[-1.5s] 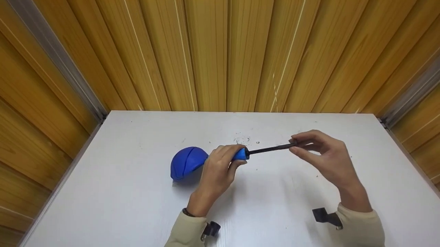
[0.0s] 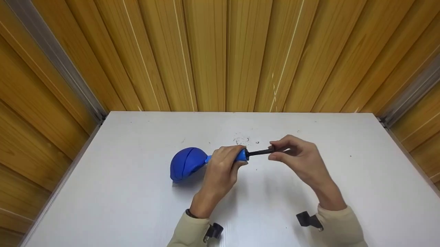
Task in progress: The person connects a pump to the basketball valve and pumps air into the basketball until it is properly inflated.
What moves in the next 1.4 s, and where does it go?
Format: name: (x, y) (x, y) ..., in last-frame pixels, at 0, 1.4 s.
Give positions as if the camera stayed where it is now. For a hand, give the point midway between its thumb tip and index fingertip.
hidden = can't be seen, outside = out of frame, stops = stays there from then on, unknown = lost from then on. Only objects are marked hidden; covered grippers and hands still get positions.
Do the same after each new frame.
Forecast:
right hand: (274, 154) (258, 159)

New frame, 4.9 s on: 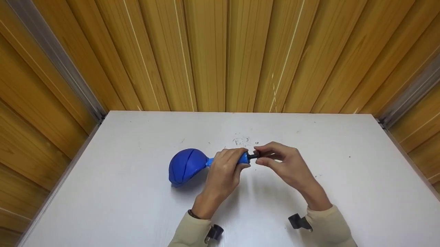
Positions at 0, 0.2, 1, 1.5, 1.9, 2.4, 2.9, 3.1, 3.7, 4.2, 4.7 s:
right hand: (260, 159) (263, 159) (265, 155) (275, 154) (288, 149) (259, 158) (291, 148) (285, 150) (263, 158) (288, 152) (265, 162)

